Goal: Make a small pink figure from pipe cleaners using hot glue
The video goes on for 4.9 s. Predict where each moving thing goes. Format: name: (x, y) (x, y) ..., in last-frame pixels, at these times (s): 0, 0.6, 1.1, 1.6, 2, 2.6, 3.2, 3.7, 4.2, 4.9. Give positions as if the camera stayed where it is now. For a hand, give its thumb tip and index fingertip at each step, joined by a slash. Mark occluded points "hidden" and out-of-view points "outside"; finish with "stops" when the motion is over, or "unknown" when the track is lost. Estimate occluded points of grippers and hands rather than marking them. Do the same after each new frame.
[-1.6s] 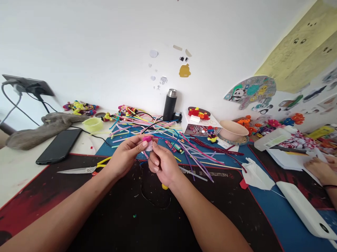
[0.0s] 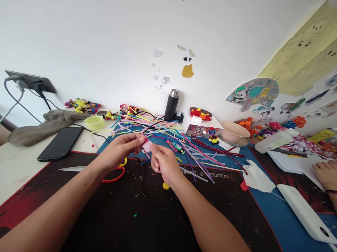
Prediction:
left hand: (147, 138)/(144, 146) (146, 140)/(141, 147) (142, 134)/(146, 135) (148, 139)/(142, 148) (147, 138)/(145, 146) (148, 144)/(148, 141) (149, 143)/(147, 144) (152, 152)/(152, 138) (151, 151)/(150, 139) (158, 152)/(154, 138)
right hand: (150, 143)/(152, 157) (148, 145)/(151, 157) (149, 143)/(150, 154) (146, 146)/(143, 152) (147, 145)/(146, 152) (147, 145)/(147, 151) (145, 147)/(144, 153) (148, 145)/(148, 153) (150, 144)/(148, 154) (155, 139)/(152, 153)

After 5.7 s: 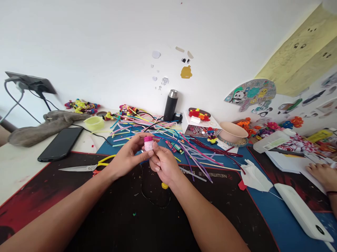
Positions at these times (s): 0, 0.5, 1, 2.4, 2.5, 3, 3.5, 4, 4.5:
left hand: (155, 152)/(153, 138) (153, 149)/(153, 138) (152, 146)/(152, 138) (150, 143)/(150, 136) (150, 143)/(150, 136) (142, 137)/(152, 135) (143, 145)/(151, 137) (145, 143)/(151, 136) (144, 141)/(151, 133)
right hand: (152, 140)/(147, 152) (151, 142)/(154, 155) (151, 142)/(154, 155) (154, 139)/(146, 149) (151, 141)/(149, 153) (150, 142)/(148, 156) (149, 144)/(153, 158) (150, 143)/(152, 157) (160, 136)/(152, 143)

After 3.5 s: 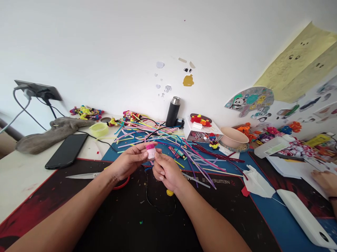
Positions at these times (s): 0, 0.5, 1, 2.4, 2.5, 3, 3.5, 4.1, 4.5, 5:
left hand: (150, 153)/(157, 144) (151, 151)/(157, 143) (150, 148)/(156, 140) (159, 157)/(161, 148) (160, 157)/(162, 148) (159, 155)/(162, 148) (157, 152)/(161, 146) (155, 152)/(158, 151) (154, 151)/(155, 150) (153, 150)/(153, 149)
right hand: (156, 152)/(159, 165) (156, 150)/(158, 164) (166, 143)/(157, 150) (157, 149)/(155, 154) (157, 149)/(155, 154) (156, 148)/(155, 153) (156, 143)/(154, 149) (158, 144)/(154, 149) (163, 141)/(156, 145) (160, 143)/(156, 148)

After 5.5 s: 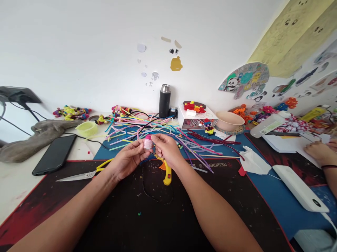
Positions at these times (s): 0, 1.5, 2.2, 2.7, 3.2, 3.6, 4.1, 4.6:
pink pipe cleaner figure: (148, 143) (143, 140) (141, 139) (140, 144) (150, 168) (149, 166) stops
left hand: (146, 145)/(147, 141) (143, 141)/(142, 135) (142, 139)/(142, 135) (145, 145)/(144, 137) (153, 168)/(153, 165) (151, 163)/(150, 162) (147, 158)/(150, 156) (144, 152)/(146, 152)
right hand: (150, 135)/(151, 140) (148, 136)/(150, 141) (148, 138)/(150, 141) (151, 132)/(153, 139) (157, 129)/(155, 136) (156, 132)/(155, 139) (167, 165)/(170, 169) (157, 183)/(160, 177)

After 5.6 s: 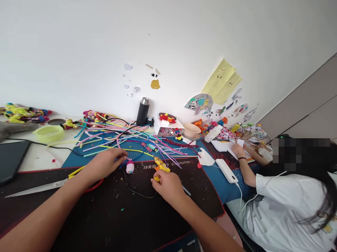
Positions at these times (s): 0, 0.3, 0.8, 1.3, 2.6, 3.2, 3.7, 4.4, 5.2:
black pipe cleaner: hidden hidden hidden hidden hidden hidden (108, 133) (118, 131) (127, 149)
left hand: (128, 157)/(128, 158) (124, 151)/(124, 151) (133, 167)/(133, 158) (125, 155)/(127, 155) unknown
right hand: (153, 180)/(153, 179) (155, 179)/(155, 177) (142, 160)/(140, 163) (132, 143)/(129, 147) (122, 171)/(128, 163) (121, 166)/(124, 162) (123, 162)/(122, 160) (129, 155)/(127, 149) (131, 154)/(123, 157)

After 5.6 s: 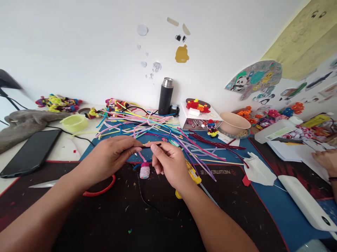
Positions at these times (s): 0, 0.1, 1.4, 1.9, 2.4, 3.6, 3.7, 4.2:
black pipe cleaner: (147, 147) (145, 145) (144, 153) (112, 125) (110, 124) (111, 124) (111, 123) (105, 119)
scissors with red and yellow handles: (90, 192) (90, 192) (90, 192) (90, 192) (90, 192) (60, 187) (59, 187) (56, 199)
left hand: (140, 149)/(143, 150) (136, 147)/(138, 148) (137, 154)/(140, 157) (109, 128)/(111, 132) (107, 126)/(110, 128) (107, 127)/(110, 130) (106, 126)/(110, 129) (101, 124)/(106, 125)
right hand: (150, 143)/(142, 148) (152, 142)/(144, 147) (147, 148)/(147, 157) (146, 148)/(150, 166) (99, 192)/(103, 178) (93, 184)/(94, 178) (90, 187)/(93, 182) (84, 207)/(87, 194)

